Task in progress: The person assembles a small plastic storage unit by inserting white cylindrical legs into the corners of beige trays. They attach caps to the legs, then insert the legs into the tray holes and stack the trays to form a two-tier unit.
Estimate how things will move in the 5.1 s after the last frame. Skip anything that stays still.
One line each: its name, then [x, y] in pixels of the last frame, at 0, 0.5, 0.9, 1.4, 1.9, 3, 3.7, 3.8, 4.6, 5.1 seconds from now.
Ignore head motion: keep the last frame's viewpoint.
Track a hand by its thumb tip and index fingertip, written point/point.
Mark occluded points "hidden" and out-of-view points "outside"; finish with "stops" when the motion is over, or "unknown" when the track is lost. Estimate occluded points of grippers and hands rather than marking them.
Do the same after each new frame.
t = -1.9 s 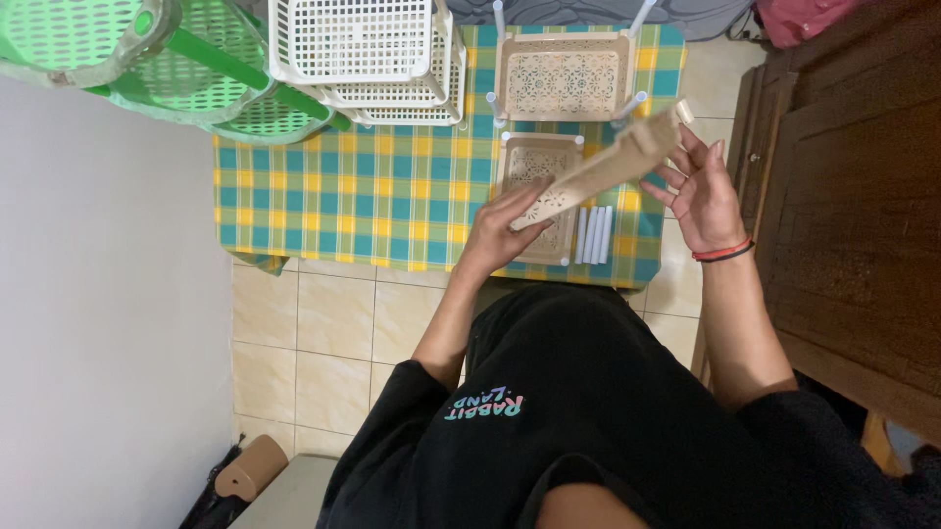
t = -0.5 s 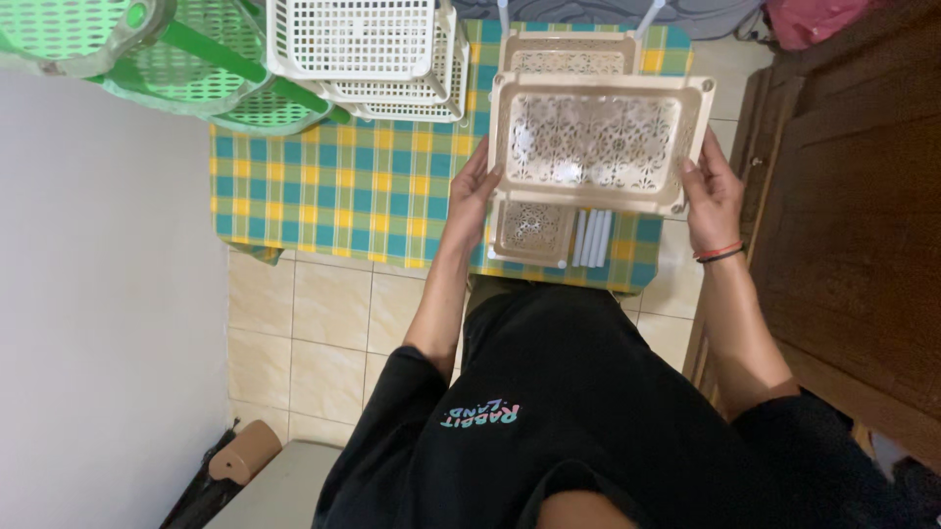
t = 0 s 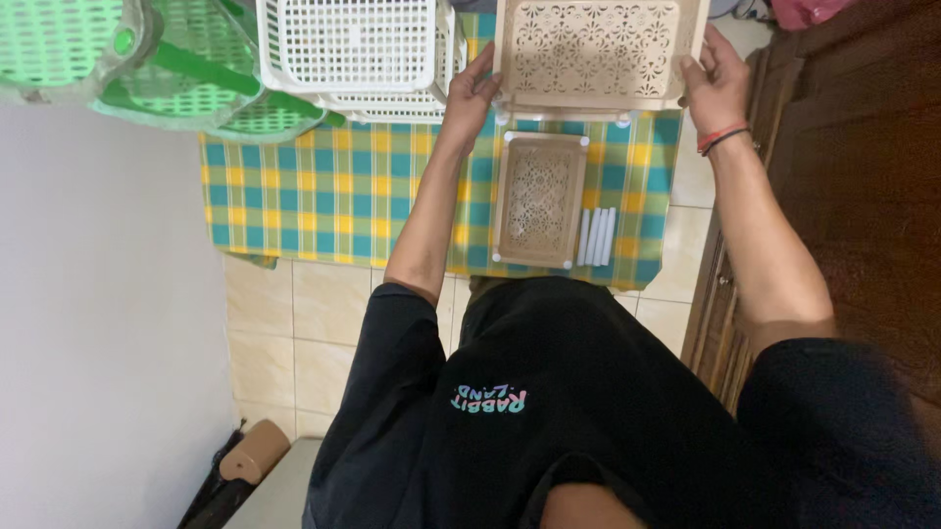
large beige perforated tray: [597, 47] [592, 42] [589, 43] [586, 43] [585, 44] [563, 43] [567, 44] [566, 47] [590, 35] [599, 30]
left hand: [499, 78]/[491, 44] [500, 75]/[493, 44] [501, 75]/[497, 42] [501, 74]/[495, 43] [501, 77]/[495, 47] [491, 115]/[484, 94] [492, 112]/[489, 97] [492, 114]/[488, 96] [642, 96]/[656, 69] [662, 94]/[676, 76]
right hand: [684, 64]/[699, 22] [669, 59]/[681, 21] [664, 59]/[677, 20] [664, 58]/[676, 21] [661, 59]/[691, 22] [499, 105]/[477, 78] [501, 109]/[480, 84] [499, 110]/[479, 82] [656, 111]/[688, 65] [662, 100]/[685, 64]

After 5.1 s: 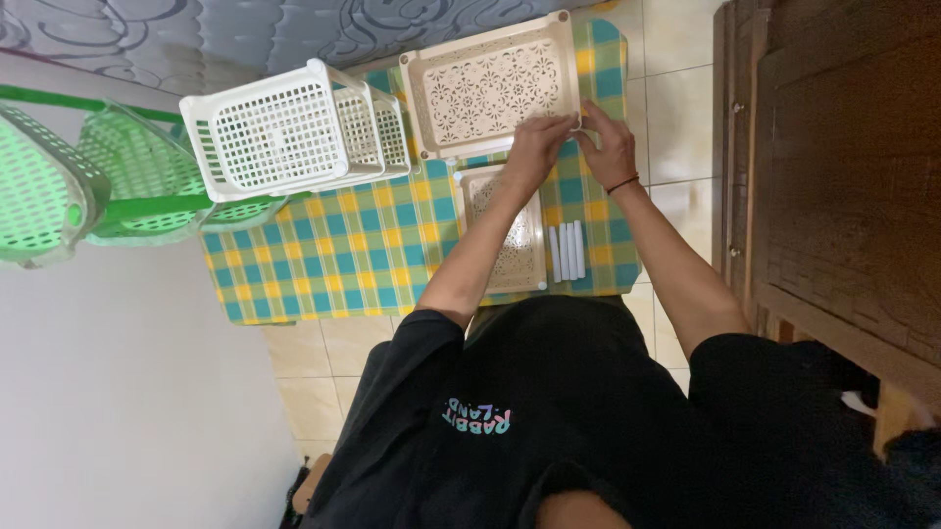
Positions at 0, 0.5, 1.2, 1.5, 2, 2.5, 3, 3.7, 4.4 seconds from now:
large beige perforated tray: [491, 88] [498, 82] [510, 58] [512, 56] [516, 55] [507, 63] [486, 80] [467, 91] [442, 99]
left hand: [567, 135]/[575, 116] [577, 133]/[579, 107] [599, 15]/outside [599, 9]/outside [603, 6]/outside [598, 15]/outside [435, 69]/[386, 48] [400, 75]/[399, 64] [377, 78]/[380, 74]
right hand: [576, 133]/[586, 97] [587, 132]/[599, 79] [591, 13]/outside [591, 13]/outside [589, 16]/outside [592, 13]/outside [506, 25]/outside [393, 69]/[390, 59] [389, 69]/[389, 69]

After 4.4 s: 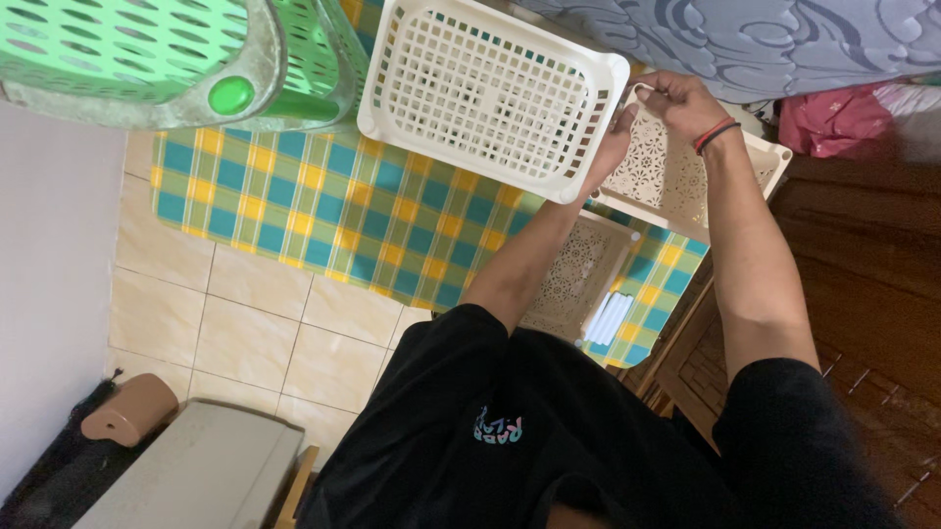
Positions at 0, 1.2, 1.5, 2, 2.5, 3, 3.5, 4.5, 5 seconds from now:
large beige perforated tray: [684, 169] [805, 208] [861, 244] [915, 336] [870, 361] [887, 369] [914, 392] [879, 330] [876, 365]
beige tray with white legs: hidden [729, 216] [770, 274] [824, 383] [783, 420] [784, 428] [827, 446] [798, 386] [797, 420]
left hand: [637, 105]/[631, 96] [675, 235]/[708, 204] [756, 283]/[810, 241] [819, 364]/[884, 303] [831, 418]/[885, 371] [827, 426]/[876, 388] [814, 420]/[874, 376] [736, 308]/[766, 255] [851, 406]/[893, 368]
right hand: [640, 95]/[630, 89] [685, 249]/[716, 217] [762, 281]/[810, 248] [842, 357]/[905, 327] [828, 384]/[873, 360] [823, 388]/[865, 380] [873, 375]/outside [922, 395]/outside [867, 411]/[932, 384]

